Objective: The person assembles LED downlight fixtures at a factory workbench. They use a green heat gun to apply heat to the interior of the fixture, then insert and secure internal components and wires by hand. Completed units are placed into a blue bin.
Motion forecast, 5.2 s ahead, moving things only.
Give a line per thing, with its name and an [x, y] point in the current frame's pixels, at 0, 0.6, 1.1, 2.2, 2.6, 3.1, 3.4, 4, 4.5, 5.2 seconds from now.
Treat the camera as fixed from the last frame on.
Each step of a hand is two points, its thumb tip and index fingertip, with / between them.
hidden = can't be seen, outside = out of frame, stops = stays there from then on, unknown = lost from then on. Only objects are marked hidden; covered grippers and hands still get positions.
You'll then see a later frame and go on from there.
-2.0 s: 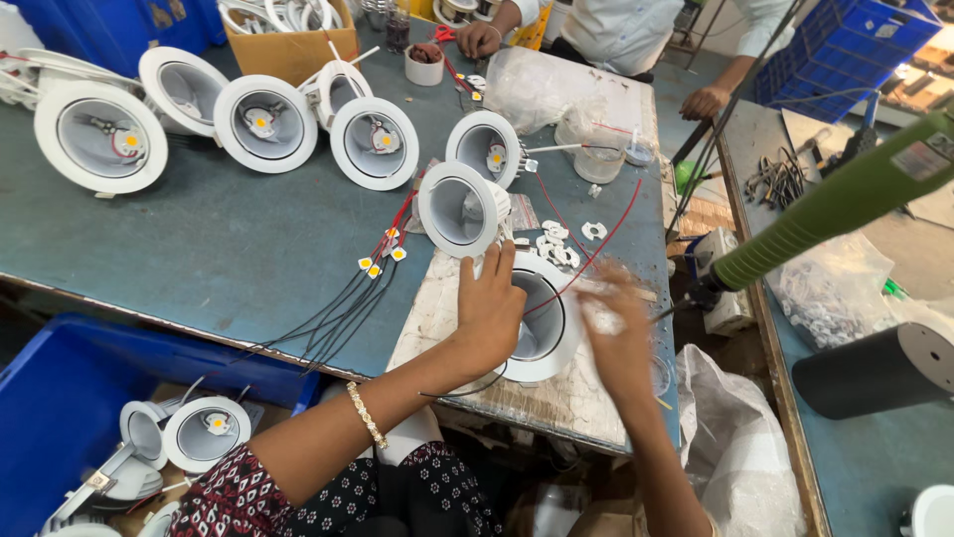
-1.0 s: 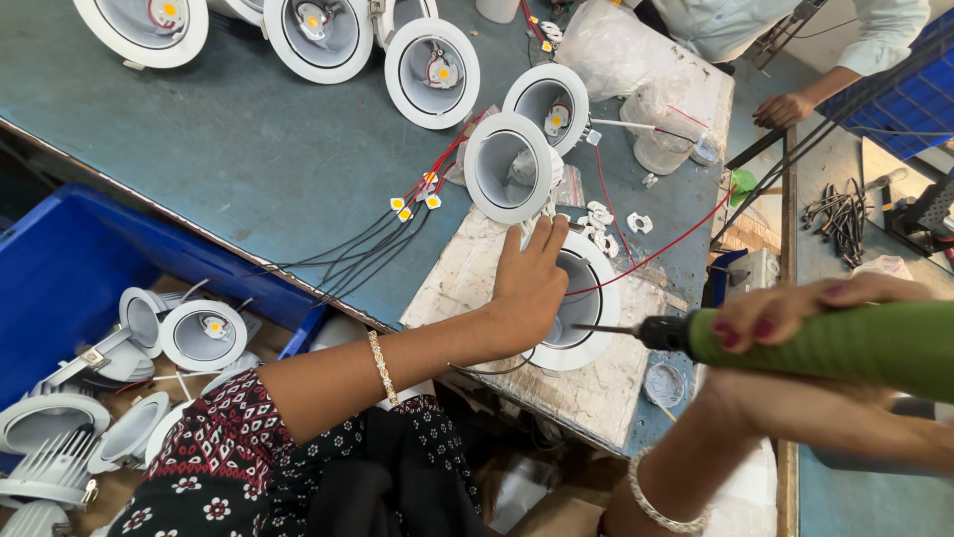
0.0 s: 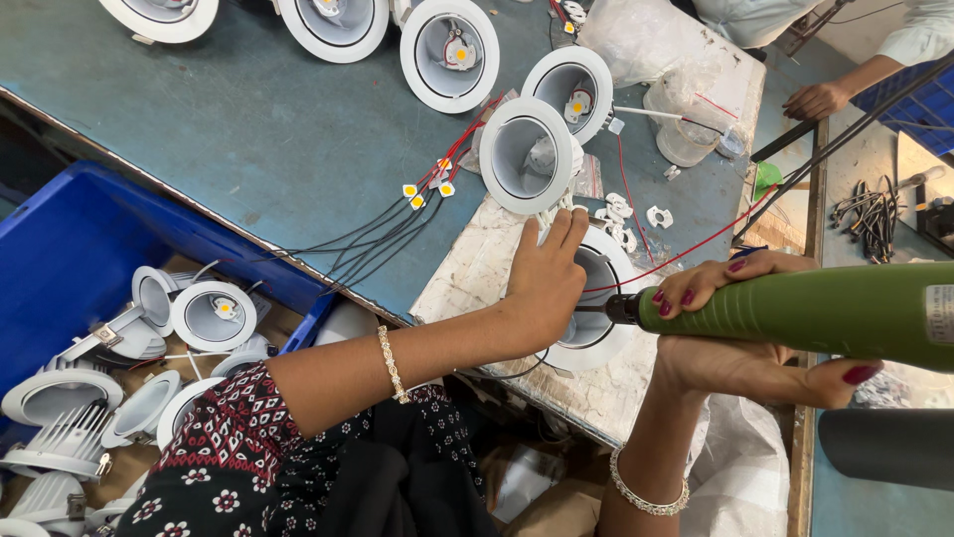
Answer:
green electric screwdriver: [812, 310] [829, 308] [825, 294] [810, 280] [865, 278] outside outside outside [930, 470] [922, 465]
white LED downlight with red and black wires: [584, 300] [586, 301] [587, 301] [588, 298] [587, 299] [568, 280] stops
left hand: [551, 307]/[546, 280] [552, 305]/[546, 281] [555, 305]/[550, 282] [558, 303]/[554, 278] [557, 297]/[554, 276] outside [635, 409]/[632, 360] [623, 315]/[609, 283] [615, 290]/[603, 264] [614, 285]/[612, 248]
right hand: [864, 408]/[745, 295] [889, 410]/[783, 286] [871, 390]/[759, 282] [844, 361]/[728, 265] [920, 363]/[769, 274] outside/[923, 466] outside/[898, 483] outside/[897, 450] outside/[846, 437] outside/[835, 433]

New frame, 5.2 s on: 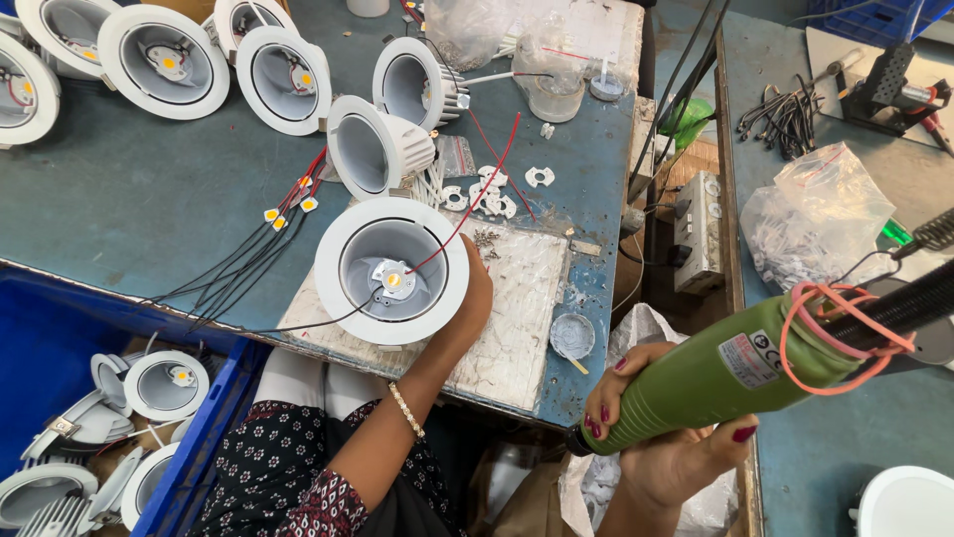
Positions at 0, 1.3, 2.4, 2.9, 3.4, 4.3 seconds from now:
green electric screwdriver: [708, 376] [668, 408] [603, 316] [508, 198] [496, 201] [480, 214]
white LED downlight with red and black wires: [392, 272] [392, 272] [392, 272] [401, 291] stops
left hand: [475, 265]/[455, 230] [417, 411]/[419, 378] [363, 333]/[378, 296] [373, 267]/[402, 248] [376, 278]/[402, 247] [378, 263]/[382, 258]
right hand: [768, 437]/[637, 363] [785, 525]/[640, 397] [728, 407]/[603, 289] [539, 261]/[475, 180] [519, 261]/[453, 190] [503, 275]/[435, 211]

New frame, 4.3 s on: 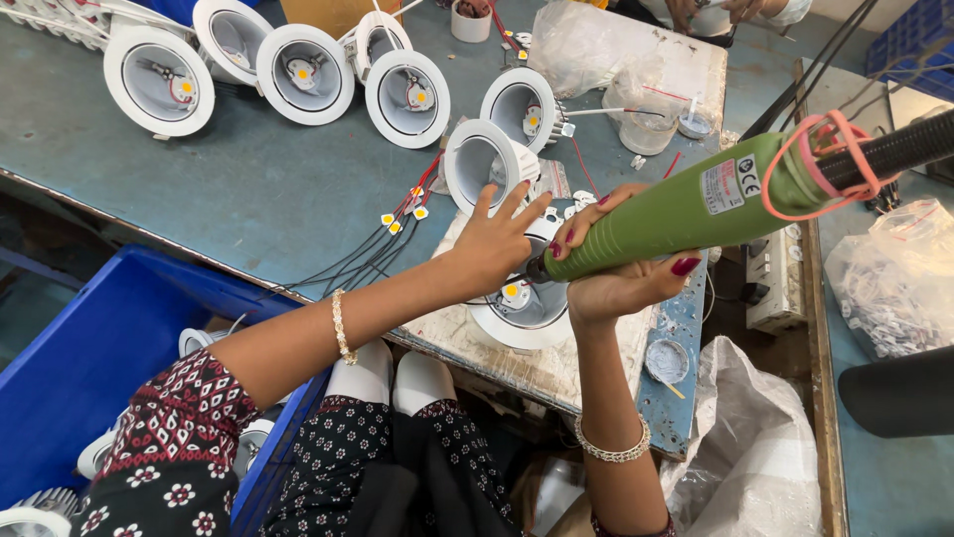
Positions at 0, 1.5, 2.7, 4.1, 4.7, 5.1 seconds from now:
green electric screwdriver: [671, 213] [636, 190] [639, 181] [651, 182] stops
left hand: [502, 263]/[505, 258] [516, 259]/[523, 252] [510, 263]/[511, 261] [502, 271]/[512, 260] [520, 265]/[555, 237] [515, 269]/[541, 252]
right hand: [704, 265]/[611, 211] [669, 229]/[589, 187] [673, 222]/[585, 185] [684, 229]/[600, 189] [687, 230]/[594, 188] [684, 229]/[590, 190]

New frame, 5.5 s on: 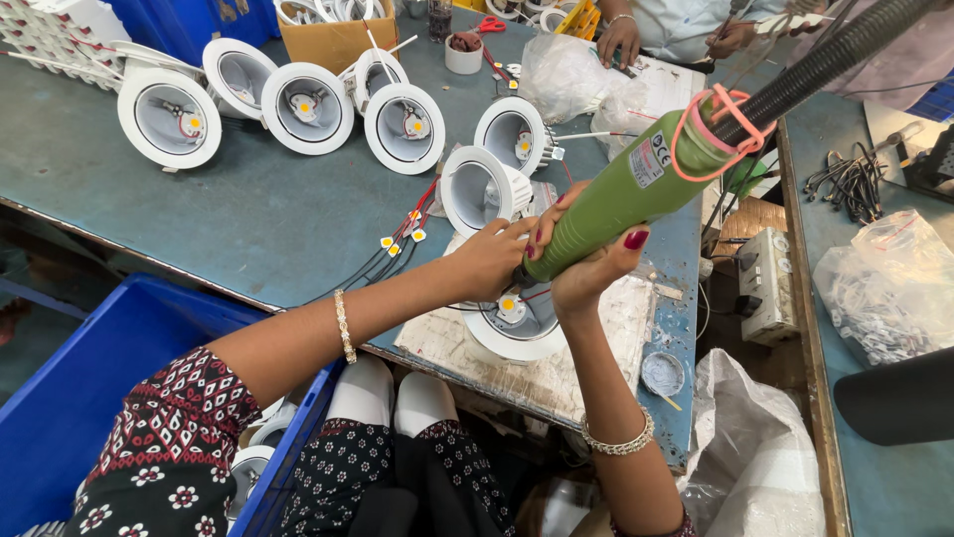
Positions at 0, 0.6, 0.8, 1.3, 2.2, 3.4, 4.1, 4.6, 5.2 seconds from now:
green electric screwdriver: [619, 198] [609, 175] [605, 172] [716, 182] [779, 259] [611, 157] [659, 172] [682, 197] [665, 181]
left hand: [514, 285]/[534, 270] [503, 272]/[519, 220] [503, 277]/[523, 235] [533, 348]/[505, 298] [525, 315]/[517, 301] [499, 266]/[517, 237] stops
right hand: [649, 235]/[568, 206] [558, 203]/[556, 199] [544, 201]/[555, 197] [808, 217]/[758, 219] [807, 298]/[763, 289] [561, 197]/[573, 192] [592, 193]/[606, 186] [627, 220]/[640, 216] [624, 216]/[645, 210]

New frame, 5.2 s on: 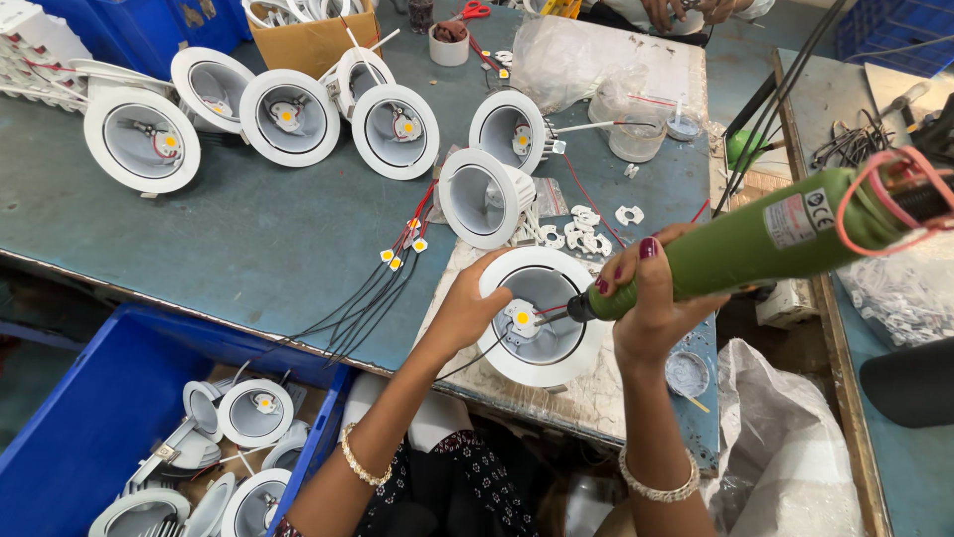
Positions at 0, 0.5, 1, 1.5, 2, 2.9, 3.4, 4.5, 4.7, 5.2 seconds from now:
green electric screwdriver: [730, 251] [686, 230] [792, 306] [640, 481] stops
white LED downlight with red and black wires: [537, 316] [538, 311] [536, 319] [534, 324] [537, 325] [529, 321] [521, 313] stops
left hand: [505, 294]/[516, 255] [504, 292]/[518, 252] [503, 303]/[511, 254] [506, 315]/[492, 305] [445, 511]/[438, 512] [490, 302]/[502, 279] [481, 301]/[490, 275] [463, 275]/[489, 279] [467, 276]/[490, 278] [494, 284]/[494, 286]
right hand: [651, 247]/[674, 238] [620, 252]/[644, 255] [780, 195]/[772, 189] [857, 408]/[929, 406] [569, 320]/[572, 299] [579, 256]/[580, 240] [541, 234]/[564, 228] [529, 311]/[538, 306] [527, 305]/[536, 297] [503, 309]/[510, 300]

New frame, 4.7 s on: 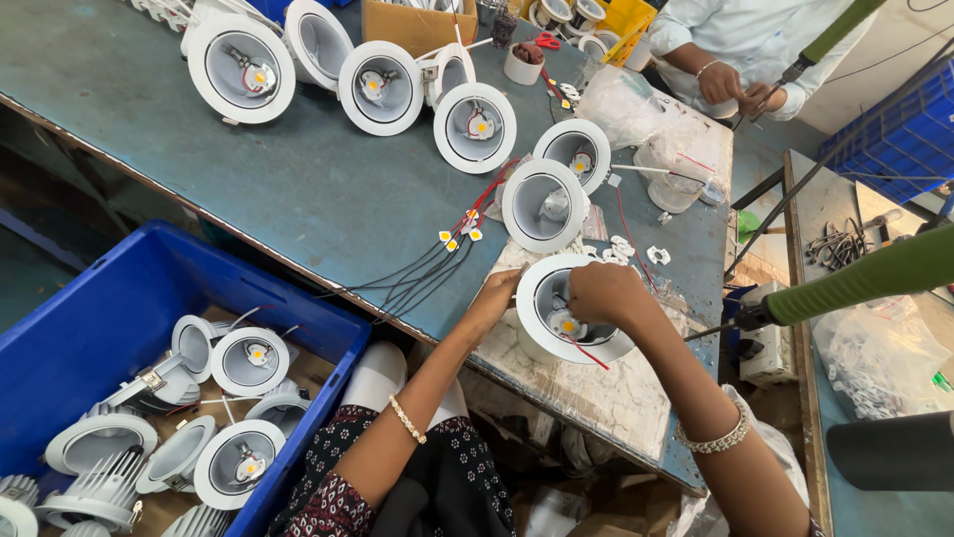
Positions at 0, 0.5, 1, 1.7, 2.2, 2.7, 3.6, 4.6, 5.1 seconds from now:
white LED downlight with red and black wires: [571, 309] [570, 310] [584, 307] [583, 307] [583, 305] [579, 309] [593, 322] [606, 313] [595, 318]
left hand: [526, 270]/[542, 277] [536, 286]/[535, 288] [495, 197]/[492, 194] [534, 274]/[543, 289] [542, 286]/[547, 293] [540, 294]/[548, 288] [538, 213]/[521, 200] [557, 301]/[562, 293] [570, 290]/[571, 288]
right hand: [582, 305]/[588, 301] [562, 303]/[567, 297] [592, 362]/[577, 354] [598, 310]/[606, 324] [593, 299]/[593, 301] [577, 298]/[590, 306] [617, 305]/[637, 301] [626, 308]/[648, 281] [607, 329]/[600, 318]

